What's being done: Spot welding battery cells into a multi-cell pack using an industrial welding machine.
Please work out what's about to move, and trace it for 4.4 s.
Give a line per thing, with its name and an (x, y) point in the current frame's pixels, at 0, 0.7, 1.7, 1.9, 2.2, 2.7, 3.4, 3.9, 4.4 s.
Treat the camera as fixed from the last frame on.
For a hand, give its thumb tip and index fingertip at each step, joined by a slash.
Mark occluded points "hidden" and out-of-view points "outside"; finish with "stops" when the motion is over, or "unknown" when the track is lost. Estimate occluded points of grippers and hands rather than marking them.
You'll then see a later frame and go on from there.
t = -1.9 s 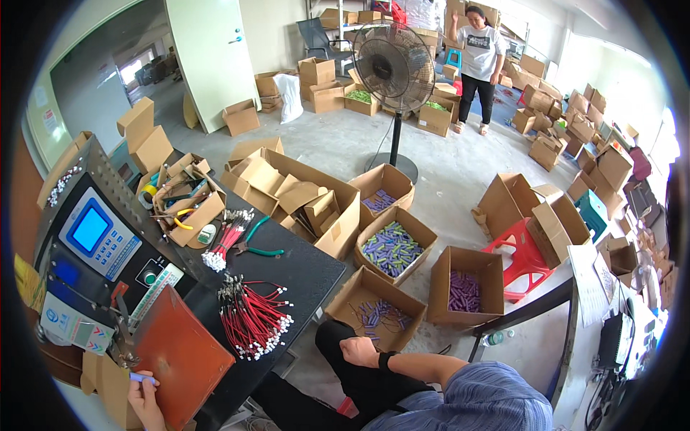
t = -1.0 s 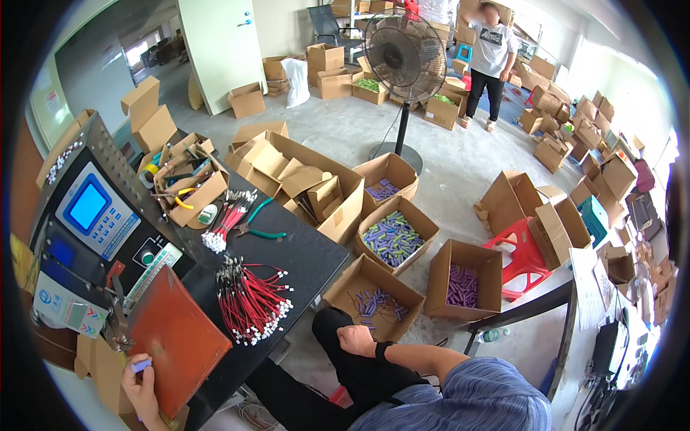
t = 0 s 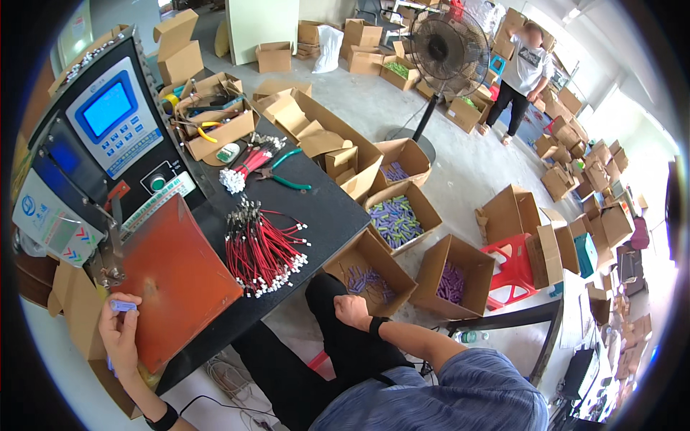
purple cylindrical battery cell: (123, 306) (118, 302) (118, 308) (123, 303) (125, 305) (126, 303) (127, 300) (133, 311) (133, 319)
left hand: (133, 311)/(129, 299) (126, 303)/(130, 299) (127, 311)/(127, 300) (129, 309)/(129, 299) (131, 310)/(131, 299) (134, 308)/(133, 299) (137, 306)/(137, 301) (142, 317)/(141, 311) (141, 321)/(143, 317)
right hand: (338, 303)/(337, 305) (384, 252)/(384, 254) (347, 315)/(345, 317) (346, 315)/(346, 317) (342, 316)/(341, 318) (343, 315)/(341, 317) (345, 326)/(345, 327) (341, 324)/(343, 324) (346, 332)/(348, 332)

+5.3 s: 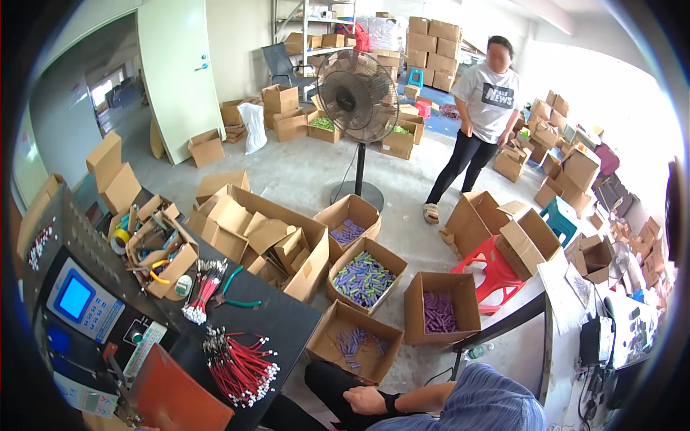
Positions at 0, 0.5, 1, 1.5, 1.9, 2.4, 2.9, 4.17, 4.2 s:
purple cylindrical battery cell: hidden hidden hidden (147, 428) outside (151, 429) (163, 429) (160, 410) (159, 410)
left hand: outside outside outside (156, 427)/(152, 426) outside/(156, 427) outside/(155, 425) outside/(158, 425) (169, 419)/(158, 406) (169, 419)/(158, 406)
right hand: (351, 401)/(351, 400) (348, 403)/(349, 401) (349, 401)/(348, 399) (344, 402)/(346, 402) (339, 404)/(341, 404) (307, 374)/(305, 381) (246, 323)/(245, 317) (159, 388)/(159, 386) (158, 390)/(159, 388)

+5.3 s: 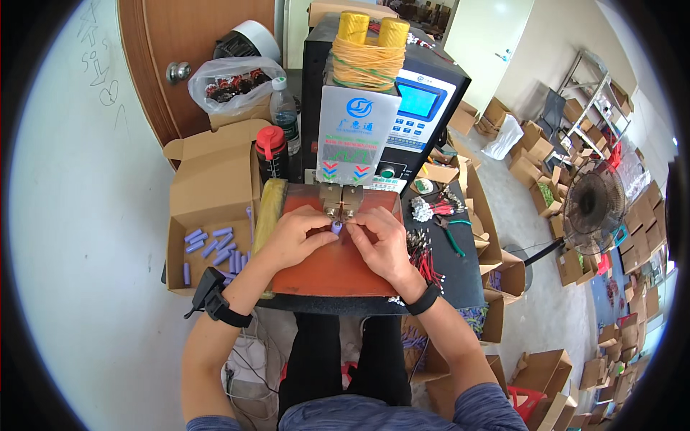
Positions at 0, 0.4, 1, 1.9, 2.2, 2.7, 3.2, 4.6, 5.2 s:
purple cylindrical battery cell: (336, 227) (336, 227) (335, 226) (335, 227) (335, 227) (310, 217) (335, 226) stops
red and black connector wire: (346, 234) (346, 233) (345, 232) (345, 234) (345, 234) (359, 225) (346, 235) (345, 234) hidden
left hand: (333, 238)/(331, 228) (334, 237)/(332, 229) (334, 237)/(330, 228) (332, 237)/(329, 227) (333, 236)/(329, 228) (323, 222)/(321, 218) (338, 237)/(335, 227) (335, 235)/(332, 227) (224, 247)/(225, 230)
right hand: (353, 227)/(352, 222) (352, 228)/(351, 222) (350, 228)/(351, 223) (349, 227)/(351, 223) (350, 227)/(352, 224) (363, 217)/(363, 210) (352, 226)/(353, 221) stops

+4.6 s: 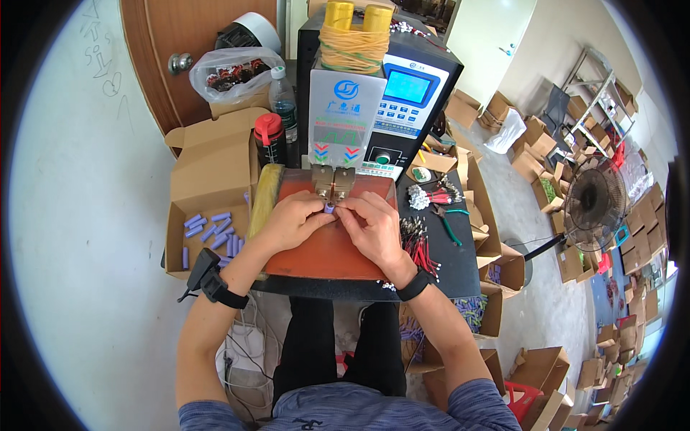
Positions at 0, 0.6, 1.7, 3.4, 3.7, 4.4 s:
left hand: (329, 219)/(327, 211) (222, 231)/(223, 215) (372, 246)/(378, 214) (376, 243)/(382, 217) (377, 240)/(383, 215) (368, 236)/(374, 213)

